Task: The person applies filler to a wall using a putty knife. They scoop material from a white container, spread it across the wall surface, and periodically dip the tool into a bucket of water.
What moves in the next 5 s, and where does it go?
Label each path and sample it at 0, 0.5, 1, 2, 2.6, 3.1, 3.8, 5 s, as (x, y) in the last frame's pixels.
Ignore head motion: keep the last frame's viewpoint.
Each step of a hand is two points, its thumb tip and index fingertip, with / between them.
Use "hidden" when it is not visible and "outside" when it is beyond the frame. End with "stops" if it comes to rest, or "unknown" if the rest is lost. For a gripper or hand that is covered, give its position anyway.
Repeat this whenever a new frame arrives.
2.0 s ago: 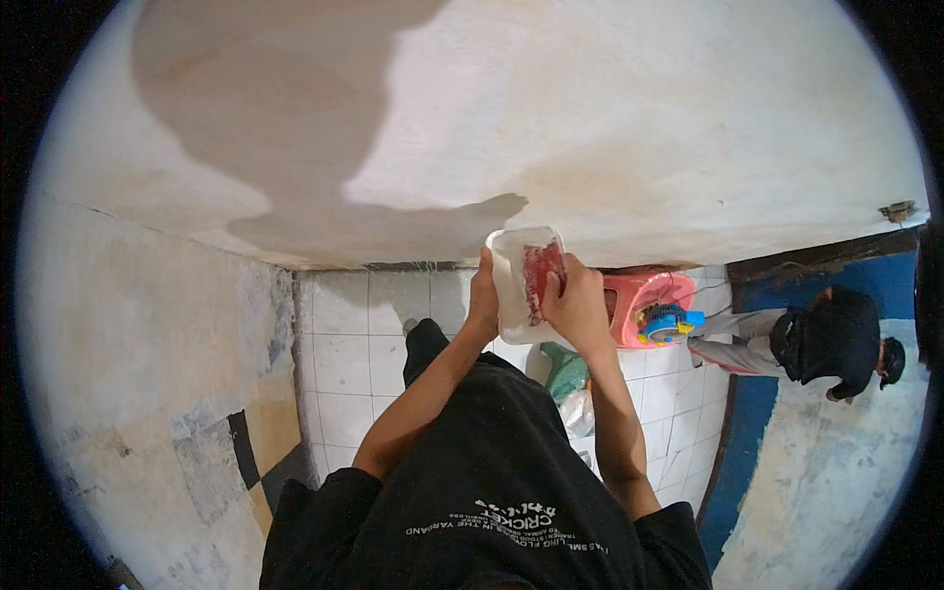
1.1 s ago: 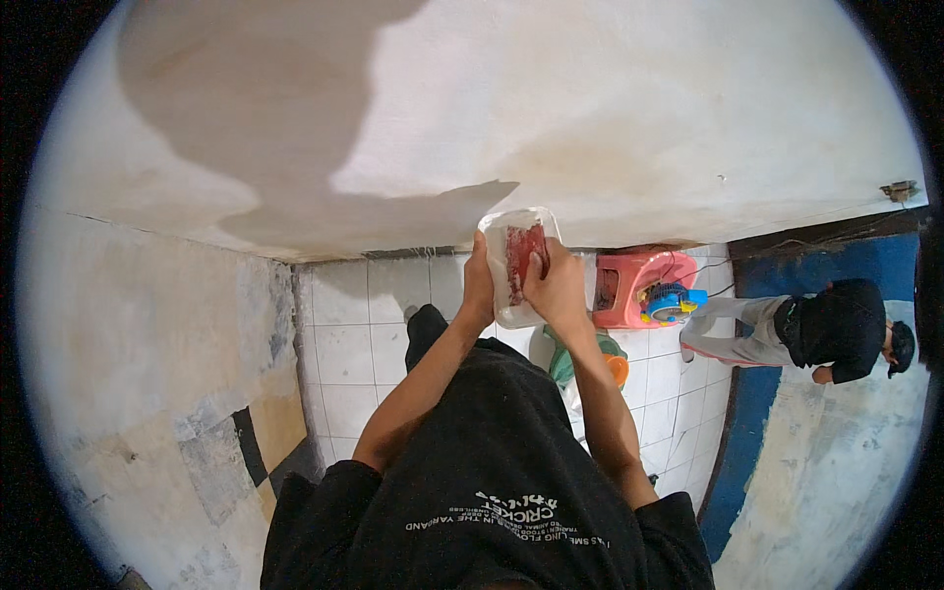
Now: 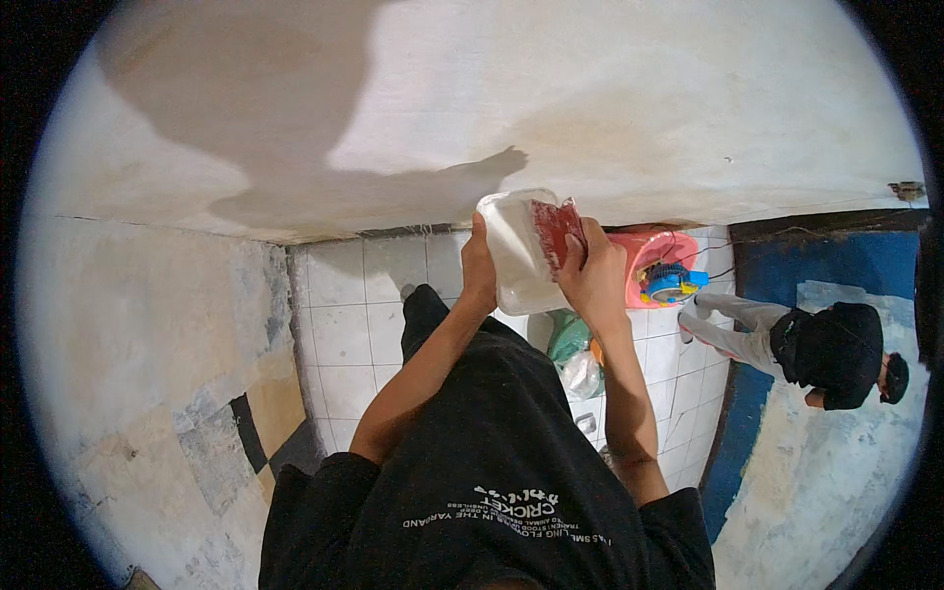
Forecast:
white rectangular filler container: (522, 251) (520, 249) (523, 257) (516, 261) (516, 264) (515, 257) (506, 234) (383, 280)
red plastic putty knife: (556, 235) (542, 252) (544, 239) (542, 251) (522, 262) (520, 256) (560, 257) (542, 206)
left hand: (475, 217)/(510, 222) (472, 220)/(512, 218) (477, 224)/(514, 227) (472, 231)/(511, 230) (470, 235)/(512, 233) (470, 229)/(510, 226) (456, 217)/(490, 204) (331, 282)/(354, 257)
right hand: (573, 240)/(575, 236) (562, 251)/(560, 243) (556, 243)/(557, 237) (552, 254)/(553, 250) (537, 261)/(536, 253) (530, 259)/(533, 249) (574, 277)/(574, 261) (556, 199)/(548, 188)

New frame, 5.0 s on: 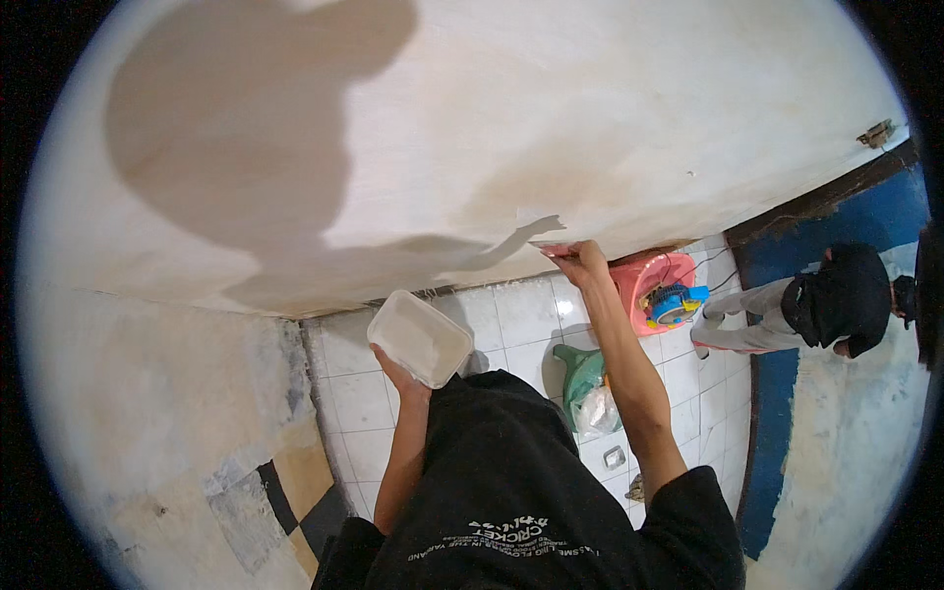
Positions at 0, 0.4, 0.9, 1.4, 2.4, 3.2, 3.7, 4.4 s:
white rectangular filler container: (420, 339) (404, 350) (386, 363) (380, 357) (362, 390) (378, 390) (394, 384) (406, 396)
red plastic putty knife: (555, 249) (571, 188) (533, 220) (574, 252) (527, 217) (544, 203) (538, 229) (534, 226)
left hand: (372, 345)/(391, 321) (358, 361)/(377, 336) (340, 375)/(361, 348) (335, 368)/(356, 343) (318, 408)/(333, 380) (339, 409)/(353, 380) (353, 403)/(367, 374) (369, 412)/(382, 383)
right hand: (566, 240)/(557, 232) (600, 196)/(581, 180) (546, 213)/(533, 206) (581, 247)/(570, 236) (536, 208)/(525, 201) (563, 204)/(554, 191) (543, 229)/(534, 219) (547, 225)/(536, 215)

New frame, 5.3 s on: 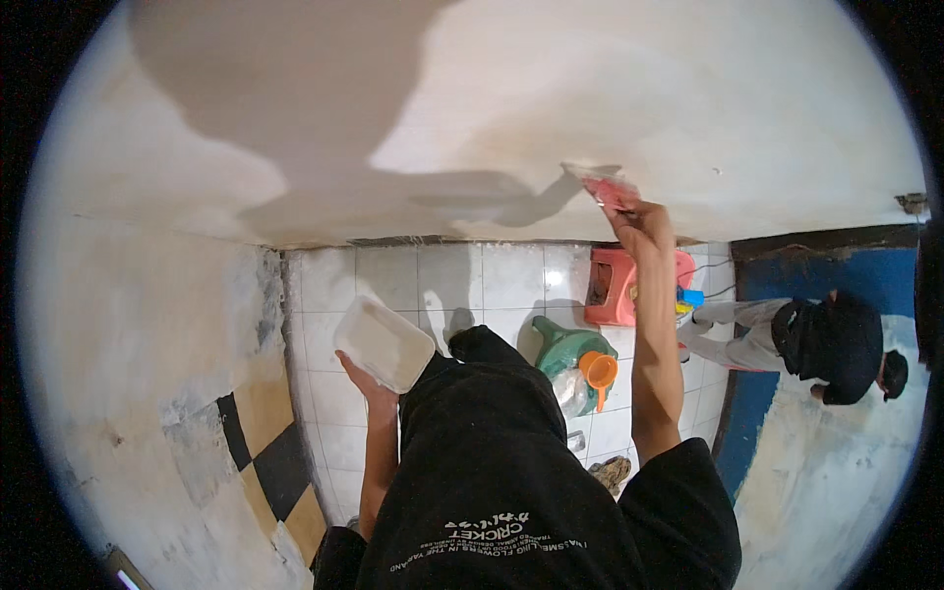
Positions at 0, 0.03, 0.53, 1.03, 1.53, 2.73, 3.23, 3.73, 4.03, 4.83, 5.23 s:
white rectangular filler container: (385, 344) (390, 341) (395, 332) (387, 322) (373, 337) (466, 367) (493, 412) (511, 401) (526, 378) (526, 343) (508, 325)
red plastic putty knife: (606, 189) (621, 185) (609, 230) (630, 231) (609, 206) (611, 371) (493, 423) (527, 402) (524, 390) (520, 347) (519, 319)
left hand: (340, 350)/(360, 324) (344, 347)/(365, 321) (346, 335)/(371, 309) (339, 325)/(362, 300) (328, 343)/(341, 319) (410, 360)/(445, 337) (434, 400)/(484, 377) (458, 387)/(502, 364) (472, 367)/(516, 348) (480, 337)/(512, 323) (470, 315)/(494, 308)
right hand: (626, 198)/(618, 186) (640, 199)/(632, 187) (611, 221)/(606, 210) (643, 238)/(636, 226) (616, 204)/(612, 194) (652, 379)/(637, 363) (505, 431)/(508, 419) (534, 412)/(537, 398) (534, 398)/(538, 383) (530, 353)/(530, 341) (525, 319)/(523, 311)

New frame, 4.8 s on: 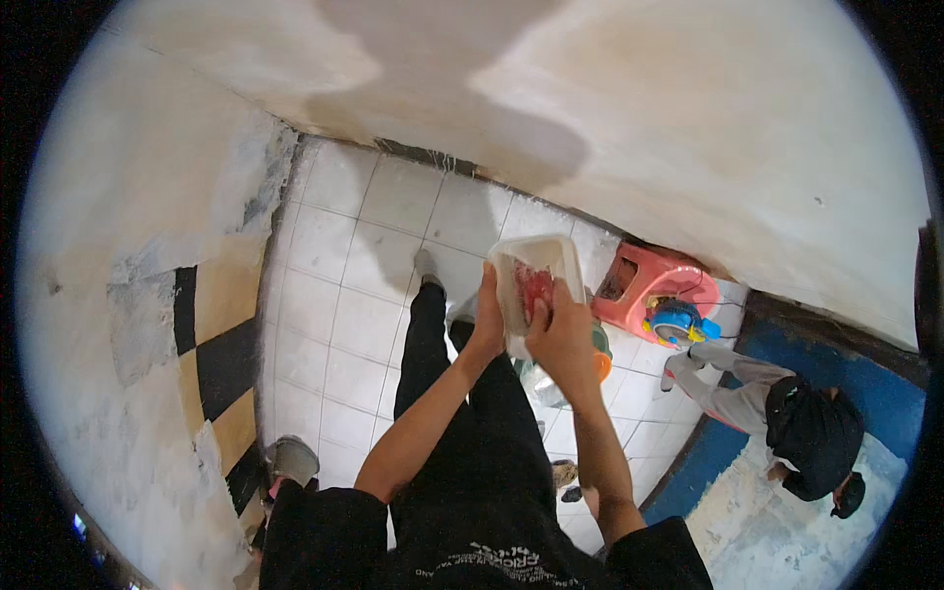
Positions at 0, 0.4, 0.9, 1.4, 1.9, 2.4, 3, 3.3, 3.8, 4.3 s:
white rectangular filler container: (534, 292) (511, 268) (515, 235) (450, 259) (440, 288) (437, 292) (435, 292) (438, 291) (448, 289) (448, 293)
red plastic putty knife: (533, 292) (529, 264) (550, 248) (568, 214) (566, 208) (581, 193) (601, 206) (596, 201) (636, 226) (641, 235)
left hand: (484, 266)/(524, 263) (473, 242)/(501, 244) (478, 214)/(507, 215) (413, 248)/(430, 240) (402, 280)/(418, 271) (399, 284)/(415, 275) (399, 282)/(414, 275) (404, 278)/(417, 272) (413, 275)/(428, 269) (415, 277)/(429, 273)
right hand: (543, 303)/(547, 289) (537, 266)/(536, 257) (560, 261)/(558, 248) (574, 216)/(577, 208) (571, 205)/(572, 195) (587, 202)/(586, 193) (608, 212)/(607, 202) (606, 199)/(604, 192) (635, 227)/(635, 219) (648, 230)/(648, 223)

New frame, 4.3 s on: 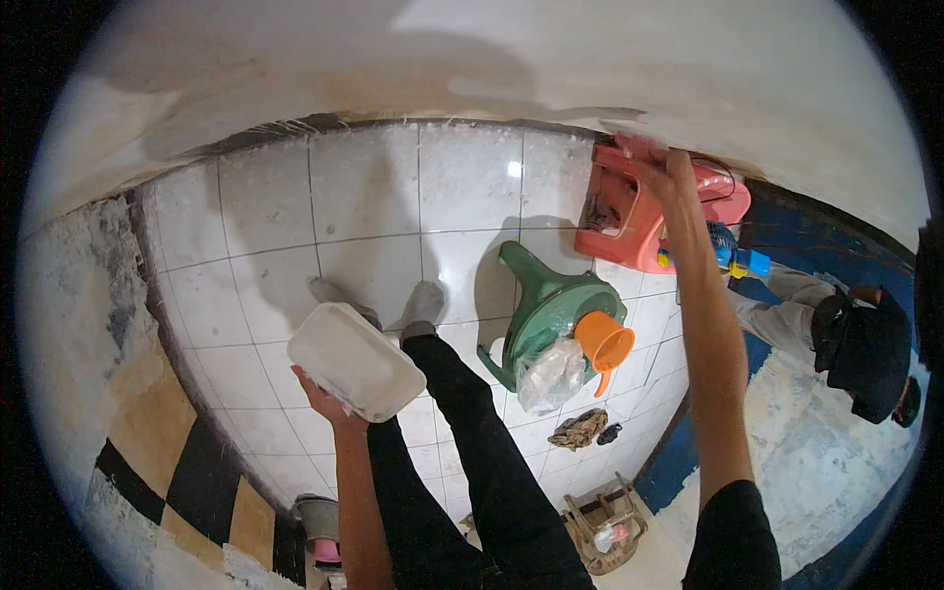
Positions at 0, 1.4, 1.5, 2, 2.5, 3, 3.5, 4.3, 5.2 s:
white rectangular filler container: (357, 361) (342, 377) (345, 372) (346, 354) (333, 366) (322, 355) (268, 341) (201, 340) (177, 356)
red plastic putty knife: (640, 147) (670, 145) (601, 172) (515, 115) (522, 113) (468, 101) (216, 347) (138, 369) (118, 401)
left hand: (295, 369)/(316, 339) (285, 386)/(305, 357) (288, 383)/(307, 352) (286, 368)/(308, 335) (273, 378)/(299, 343) (254, 378)/(276, 331) (219, 380)/(248, 324) (163, 370)/(188, 317) (137, 371)/(169, 328)
right hand: (654, 139)/(646, 124) (680, 173)/(667, 149) (623, 183)/(610, 168) (528, 131)/(523, 104) (532, 139)/(527, 115) (479, 145)/(481, 130) (256, 390)/(213, 354) (167, 412)/(131, 368) (138, 426)/(115, 397)

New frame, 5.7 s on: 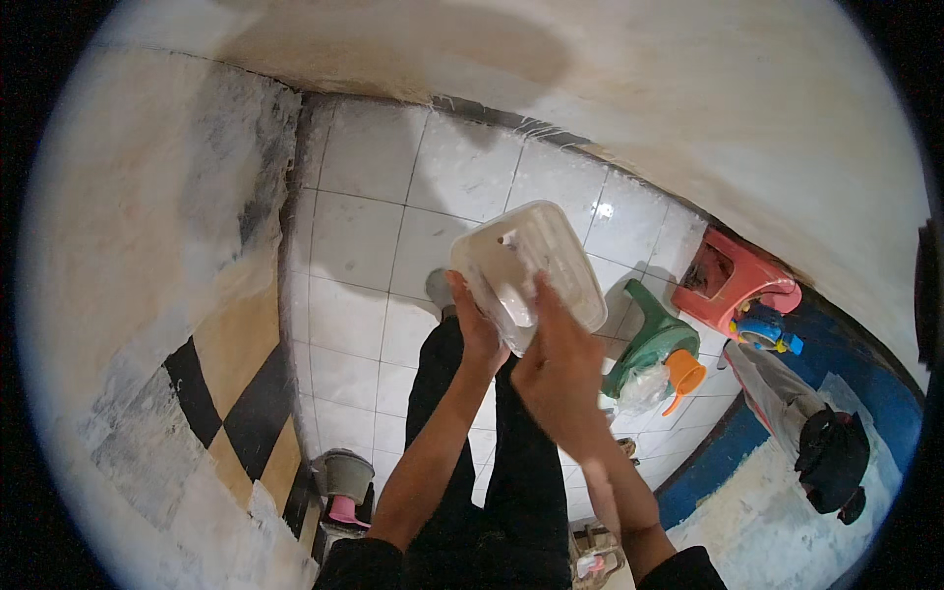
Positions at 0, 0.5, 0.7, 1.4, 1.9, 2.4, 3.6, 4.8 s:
white rectangular filler container: (527, 276) (545, 270) (547, 274) (559, 280) (516, 257) (443, 317) (462, 325) (460, 309)
red plastic putty knife: (528, 277) (521, 282) (527, 288) (555, 291) (635, 284) (622, 150) (617, 157) (601, 164)
left hand: (443, 273)/(491, 245) (460, 273)/(512, 244) (467, 269)/(517, 241) (486, 267)/(532, 250) (446, 247)/(481, 226) (390, 315)/(414, 292) (407, 332)/(429, 308) (404, 307)/(427, 286)
right hand: (536, 329)/(543, 276) (538, 332)/(537, 288) (551, 330)/(542, 288) (572, 323)/(566, 289) (663, 286)/(652, 266) (638, 144)/(627, 134) (643, 169)/(623, 149) (615, 158)/(603, 149)

